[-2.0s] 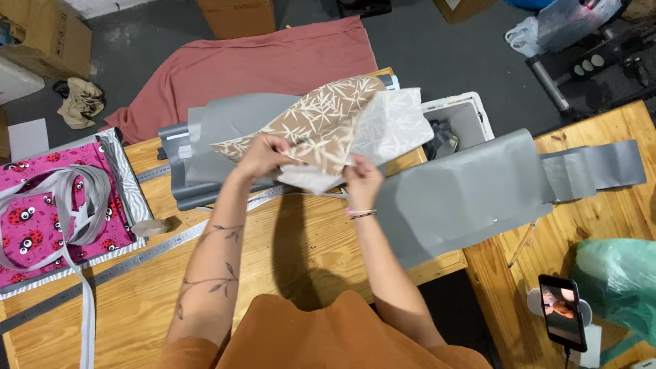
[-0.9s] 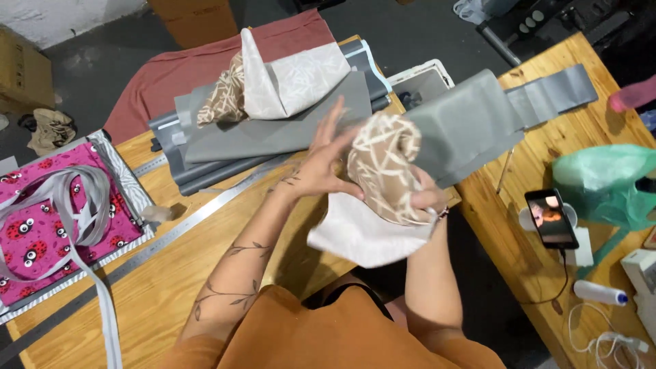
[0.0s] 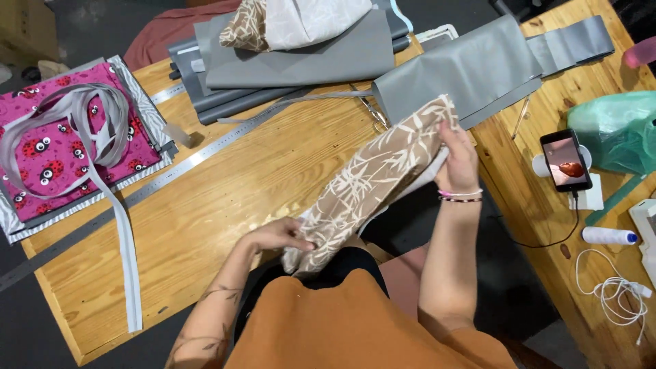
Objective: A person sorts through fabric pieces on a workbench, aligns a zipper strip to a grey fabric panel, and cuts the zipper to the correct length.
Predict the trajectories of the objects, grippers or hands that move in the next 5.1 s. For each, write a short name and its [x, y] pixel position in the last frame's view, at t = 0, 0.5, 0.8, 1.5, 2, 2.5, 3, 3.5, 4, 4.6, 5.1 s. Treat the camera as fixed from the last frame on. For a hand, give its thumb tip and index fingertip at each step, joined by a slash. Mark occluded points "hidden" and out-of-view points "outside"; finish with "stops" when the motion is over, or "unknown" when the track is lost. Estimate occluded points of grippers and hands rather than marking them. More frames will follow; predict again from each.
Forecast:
tan bamboo-print fabric piece: [371, 184] [330, 137] [357, 137] [340, 141] [332, 166] [314, 177] [302, 178] [305, 173] [312, 105] [308, 94] [308, 96]
left hand: [310, 247]/[308, 241] [251, 54]/[246, 52] [287, 67]/[282, 31] [304, 228]/[299, 209] [314, 212]/[306, 183] [291, 213]/[278, 189] [239, 196]/[221, 185] [237, 180]/[231, 181] [206, 95]/[202, 91] [271, 156]/[265, 138] [281, 204]/[260, 179]
right hand: [444, 126]/[433, 118] [446, 108]/[443, 103] [449, 146]/[465, 127] [448, 139]/[459, 127] [433, 147]/[444, 128] [391, 130]/[394, 103] [372, 146]/[386, 129] [378, 137]/[384, 132] [397, 55]/[404, 48] [395, 96]/[402, 84] [342, 180]/[349, 158]

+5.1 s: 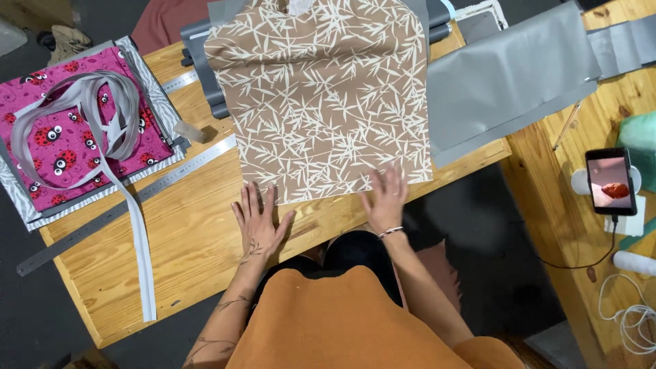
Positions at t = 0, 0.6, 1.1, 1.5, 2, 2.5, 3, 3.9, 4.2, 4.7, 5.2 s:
tan bamboo-print fabric piece: [328, 103] [325, 117] [318, 119] [320, 123] [329, 131] [323, 149] [353, 123] stops
tan bamboo-print fabric piece: [297, 6] [297, 6] [297, 6] [297, 6] [297, 6] [297, 6] outside outside [344, 68] [370, 59] [334, 134]
left hand: [294, 213]/[273, 186] [290, 217]/[272, 196] [289, 218]/[272, 197] [289, 217]/[272, 197] [299, 226]/[294, 224] [312, 231]/[302, 227] [320, 157]/[318, 157] [277, 46]/[253, 68] [275, 94]/[235, 78] [293, 105]/[295, 92] [289, 241]/[296, 232]
right hand: [359, 190]/[368, 169] [360, 195]/[365, 174] [361, 196]/[365, 176] [360, 196]/[365, 176] [387, 209]/[401, 195] [387, 163]/[387, 157] [302, 26]/[308, 12] [494, 22]/[475, 40] [442, 86]/[469, 87] [453, 73]/[458, 71] [428, 179]/[436, 178]

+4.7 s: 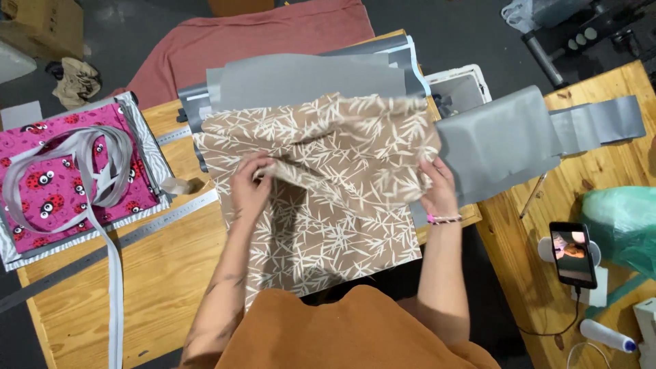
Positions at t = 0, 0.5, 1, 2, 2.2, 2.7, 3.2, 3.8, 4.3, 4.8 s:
tan bamboo-print fabric piece: [328, 246] [328, 246] [328, 246] [328, 246] [328, 246] [328, 246] [328, 246] [328, 246] [328, 246] [283, 217]
tan bamboo-print fabric piece: [338, 149] [306, 205] [299, 210] [320, 218] [338, 210] [289, 226] [296, 230] [300, 222] [260, 238] [396, 217]
left hand: [272, 173]/[273, 162] [258, 300]/[266, 291] [247, 311]/[255, 305] [252, 309]/[253, 290] [255, 309]/[258, 292] [266, 303]/[265, 288] [256, 278]/[258, 272] [253, 279]/[257, 274] [296, 283]/[303, 275] [292, 317]/[299, 296]
right hand: [418, 156]/[424, 152] [399, 242]/[407, 241] [397, 241]/[414, 234] [392, 220]/[400, 212] [410, 207]/[430, 201] [349, 240]/[347, 233] [330, 277]/[332, 255] [351, 265]/[356, 248] [268, 270]/[284, 228] [457, 211]/[456, 205]

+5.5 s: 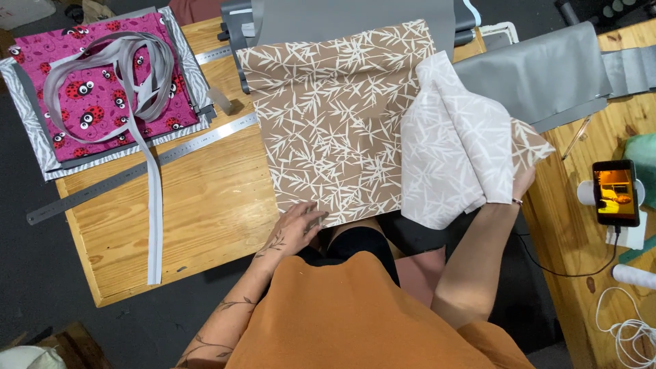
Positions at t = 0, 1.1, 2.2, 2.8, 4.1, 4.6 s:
tan bamboo-print fabric piece: [333, 128] [342, 147] [333, 148] [329, 145] stops
tan bamboo-print fabric piece: [461, 144] [542, 196] [506, 183] [492, 175] [488, 169] [486, 167]
left hand: [321, 228]/[324, 213] [273, 187]/[305, 156] [315, 160]/[325, 139] [326, 175]/[324, 145] stops
right hand: [503, 151]/[500, 146] [531, 220]/[530, 213] [520, 231]/[521, 223] [509, 218]/[510, 209] [497, 204]/[496, 192] [492, 200]/[488, 186]

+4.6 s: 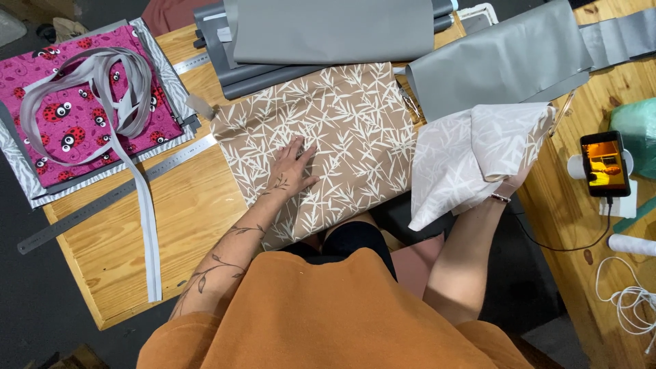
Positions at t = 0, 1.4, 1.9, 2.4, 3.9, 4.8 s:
tan bamboo-print fabric piece: [318, 152] [313, 151] [315, 151] [358, 156] stops
tan bamboo-print fabric piece: [479, 156] [461, 147] [452, 149] [351, 173] [343, 123] [382, 159]
left hand: [319, 180]/[314, 150] [319, 188]/[276, 150] [333, 193]/[305, 159] [290, 128]/[278, 139] [242, 116]/[239, 110] [308, 126]/[298, 115]
right hand: [487, 188]/[483, 175] [439, 108]/[424, 95] [442, 117]/[423, 102] [328, 206]/[309, 183] [455, 105]/[458, 98] [436, 217]/[446, 204]

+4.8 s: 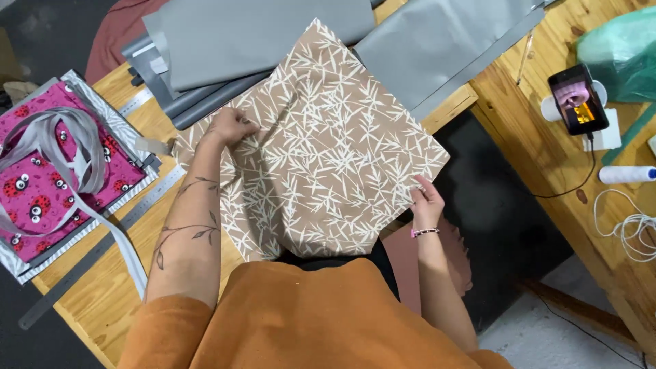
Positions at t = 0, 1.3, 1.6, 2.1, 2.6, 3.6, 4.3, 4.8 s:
tan bamboo-print fabric piece: [241, 195] [241, 195] [241, 195] [241, 195] [241, 195] [238, 196] [259, 198] [265, 196]
tan bamboo-print fabric piece: [338, 149] [371, 110] [362, 102] [410, 79] [433, 36] [414, 48] stops
short grey zipper strip: [331, 58] [331, 58] [331, 58] [331, 58] [331, 58] [331, 58] [331, 58] [269, 103]
left hand: [261, 131]/[251, 123] [289, 64]/[278, 53] [279, 80]/[257, 70] [325, 28]/[323, 23] [336, 40]/[318, 17] [243, 256]/[230, 233] [281, 210]/[248, 180] [271, 197]/[254, 182]
right hand: [411, 191]/[418, 176] [426, 185]/[407, 192] [421, 155]/[425, 162] [496, 137]/[511, 135] [486, 108]/[497, 110] [298, 194]/[292, 164] [291, 145]/[289, 130] [260, 130]/[250, 121]

